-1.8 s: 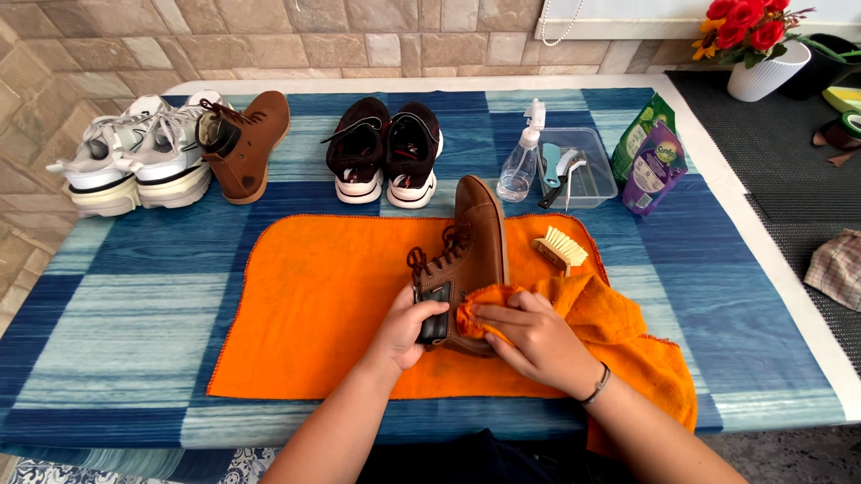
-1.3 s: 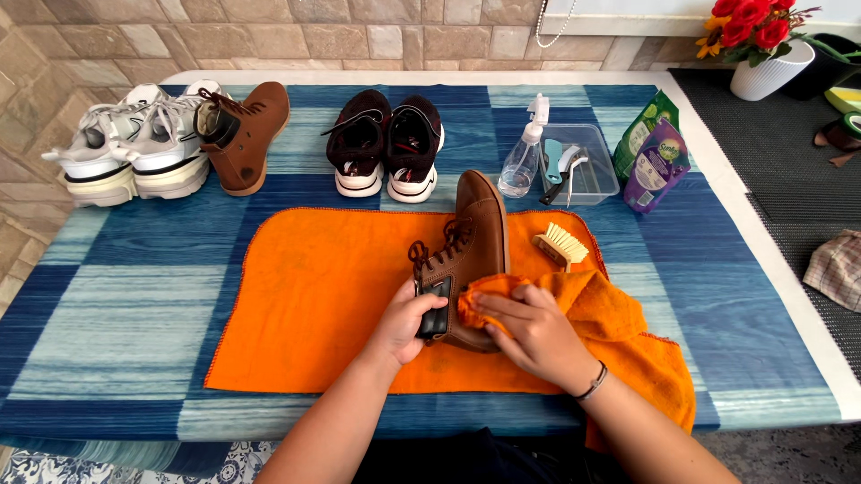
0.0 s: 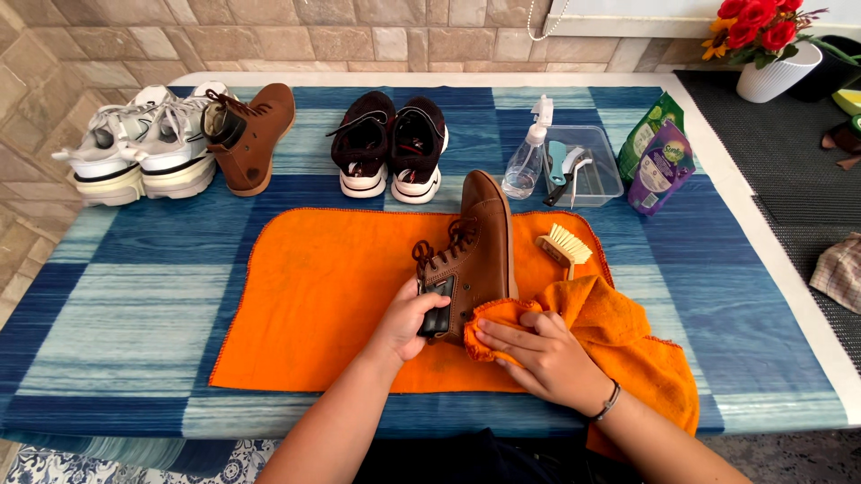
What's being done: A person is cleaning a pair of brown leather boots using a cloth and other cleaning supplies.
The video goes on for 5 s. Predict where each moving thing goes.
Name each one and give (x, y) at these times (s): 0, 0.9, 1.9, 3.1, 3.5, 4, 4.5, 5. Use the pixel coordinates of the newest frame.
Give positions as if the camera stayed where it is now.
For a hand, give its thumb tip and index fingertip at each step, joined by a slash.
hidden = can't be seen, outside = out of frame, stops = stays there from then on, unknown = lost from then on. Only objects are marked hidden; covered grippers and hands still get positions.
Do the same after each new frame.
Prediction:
brown leather boot: (476, 259) (484, 261) (496, 259) (491, 229) (490, 233) (496, 230) (511, 221) (522, 230)
orange wiping cloth: (616, 336) (619, 338) (626, 339) (642, 303) (643, 310) (650, 310) (664, 301) (672, 315)
left hand: (448, 300)/(444, 281) (433, 280)/(411, 248) (472, 333)/(441, 335) (485, 195)/(511, 204) (483, 198)/(513, 202) (478, 208)/(504, 215) (476, 201)/(493, 225) (486, 217)/(505, 224)
right hand: (498, 360)/(478, 331) (520, 365)/(502, 341) (533, 351)/(512, 331) (516, 210)/(513, 186) (515, 223)/(509, 194) (534, 232)/(527, 208) (574, 224)/(565, 198) (599, 257)/(575, 241)

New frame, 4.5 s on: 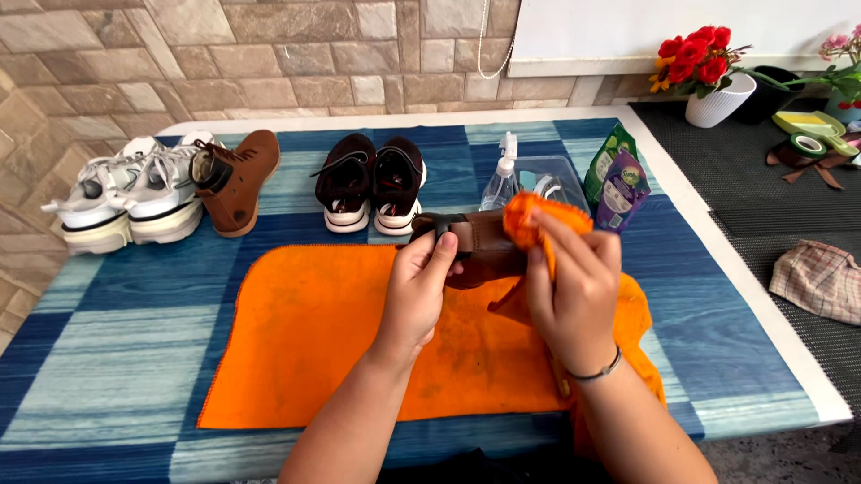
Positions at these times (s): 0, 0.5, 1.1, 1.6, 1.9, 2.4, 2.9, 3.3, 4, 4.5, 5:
brown leather boot: (484, 247) (496, 255) (492, 261) (485, 280) (473, 308) stops
orange wiping cloth: (624, 312) (634, 325) (557, 315) (620, 323) (609, 325) (569, 341) (594, 339) (594, 344) (593, 346) (598, 347) (547, 333)
left hand: (451, 231)/(468, 252) (461, 245)/(479, 251) (454, 243)/(473, 244) (432, 291)/(456, 287) (434, 333)/(430, 347) (470, 372)/(465, 369) (510, 391)/(457, 301) (504, 387)/(460, 308) stops
right hand: (540, 247)/(530, 224) (565, 275)/(544, 262) (570, 291)/(550, 298) (692, 259)/(676, 264) (664, 262)/(650, 283) (569, 255)/(578, 289) (523, 272)/(530, 289) (495, 294)/(487, 307) (487, 302)/(483, 319) (494, 315)/(493, 328) (495, 256)/(487, 267)

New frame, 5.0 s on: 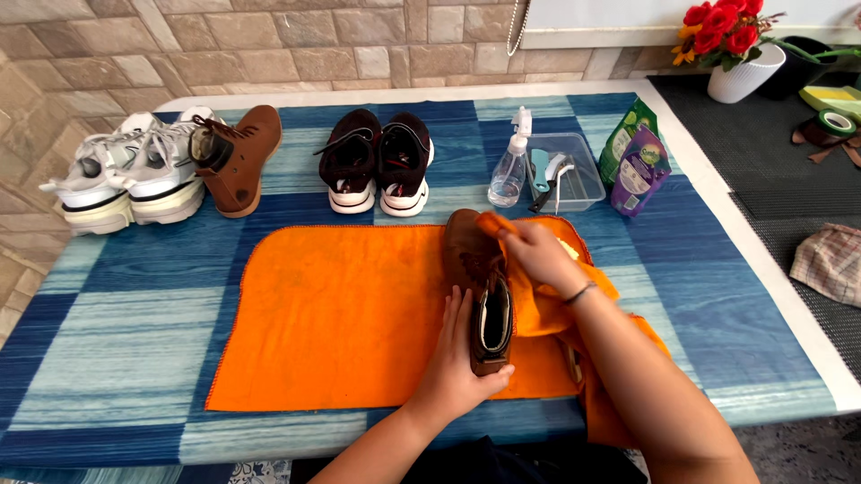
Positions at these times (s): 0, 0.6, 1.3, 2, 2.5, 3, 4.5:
orange wiping cloth: (558, 315) (548, 312) (589, 293) (603, 322) (599, 330) (584, 287) (583, 287)
right hand: (505, 235)/(497, 247) (489, 245)/(470, 239) (477, 238)/(460, 228) (577, 223)/(571, 239) (564, 259)/(585, 264) (492, 211)/(499, 222) (476, 242)/(474, 252)

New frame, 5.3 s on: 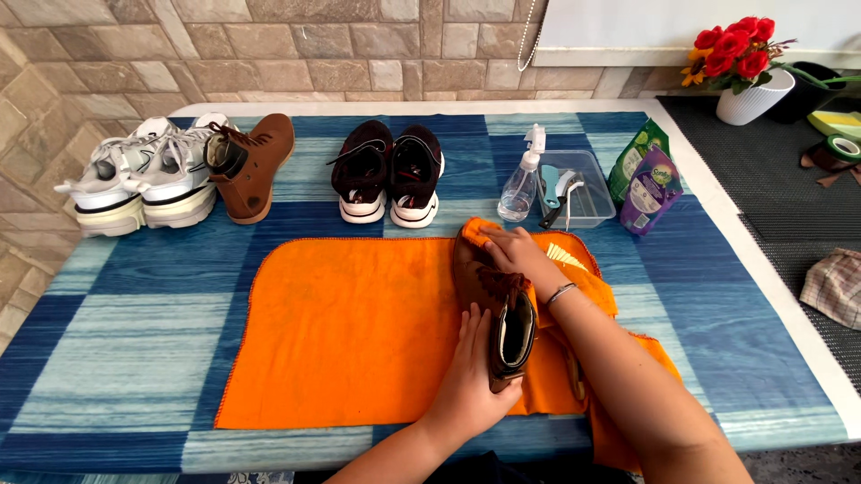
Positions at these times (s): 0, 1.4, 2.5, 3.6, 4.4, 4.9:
right hand: (486, 244)/(479, 228) (473, 228)/(487, 246) (463, 249)/(457, 258) (482, 243)/(466, 237) (488, 254)/(476, 257) (498, 240)/(495, 227)

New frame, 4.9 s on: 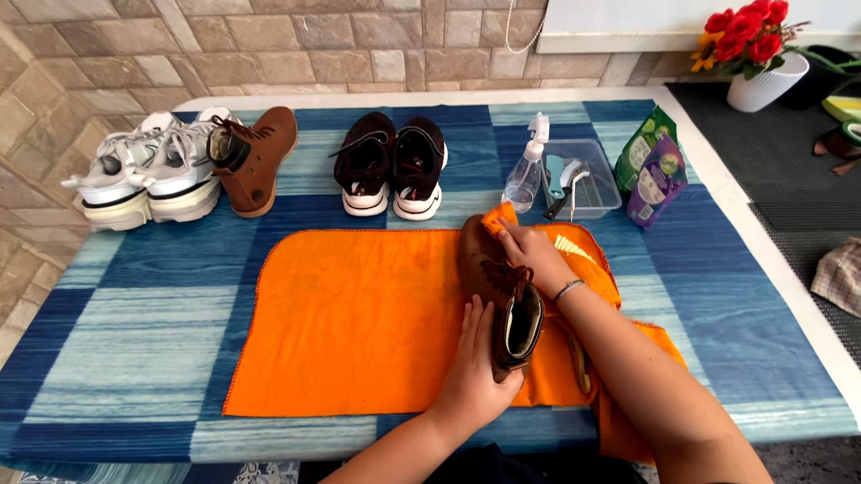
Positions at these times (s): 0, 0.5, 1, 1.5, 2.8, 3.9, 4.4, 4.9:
orange wiping cloth: (596, 290) (602, 295) (603, 300) (604, 300) (606, 304) (605, 311) (645, 354) (650, 355)
right hand: (500, 232)/(497, 219) (501, 247)/(515, 266) (506, 245)/(515, 261) (501, 251)/(499, 249) (512, 242)/(520, 263) (520, 277)/(522, 293) (538, 335)/(543, 285) (573, 351)/(552, 322)

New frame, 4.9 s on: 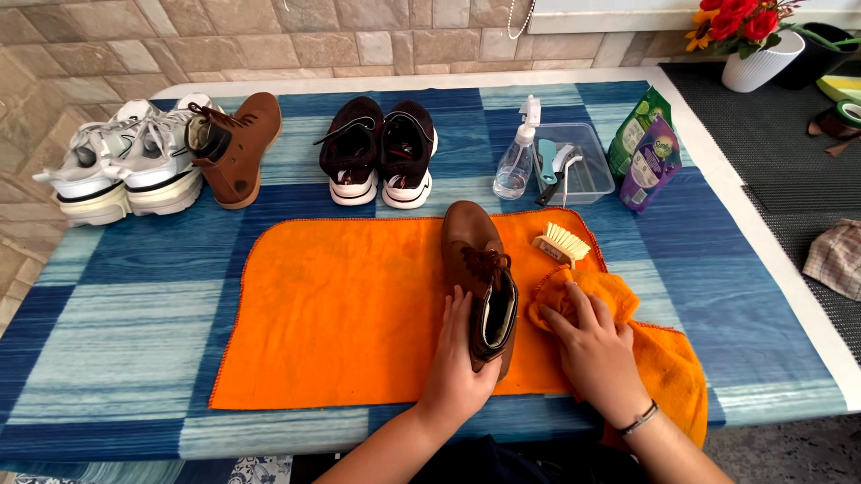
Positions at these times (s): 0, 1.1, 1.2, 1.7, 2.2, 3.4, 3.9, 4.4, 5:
orange wiping cloth: (640, 344) (702, 229) (675, 244) (631, 294) (655, 295) stops
left hand: (498, 347)/(471, 296) (499, 349)/(469, 296) (500, 349)/(470, 295) (508, 355)/(468, 294) (497, 282)/(491, 266) (503, 274)/(505, 267) (499, 265)/(498, 263) (495, 257)/(497, 255) (497, 260)/(495, 256)
right hand: (564, 339)/(543, 311) (776, 161)/(809, 68) (733, 180)/(734, 113) (632, 356)/(629, 343) (561, 271)/(552, 270) (506, 247)/(504, 253) (522, 209)/(517, 216) (520, 218)/(516, 220) (505, 262)/(497, 258)

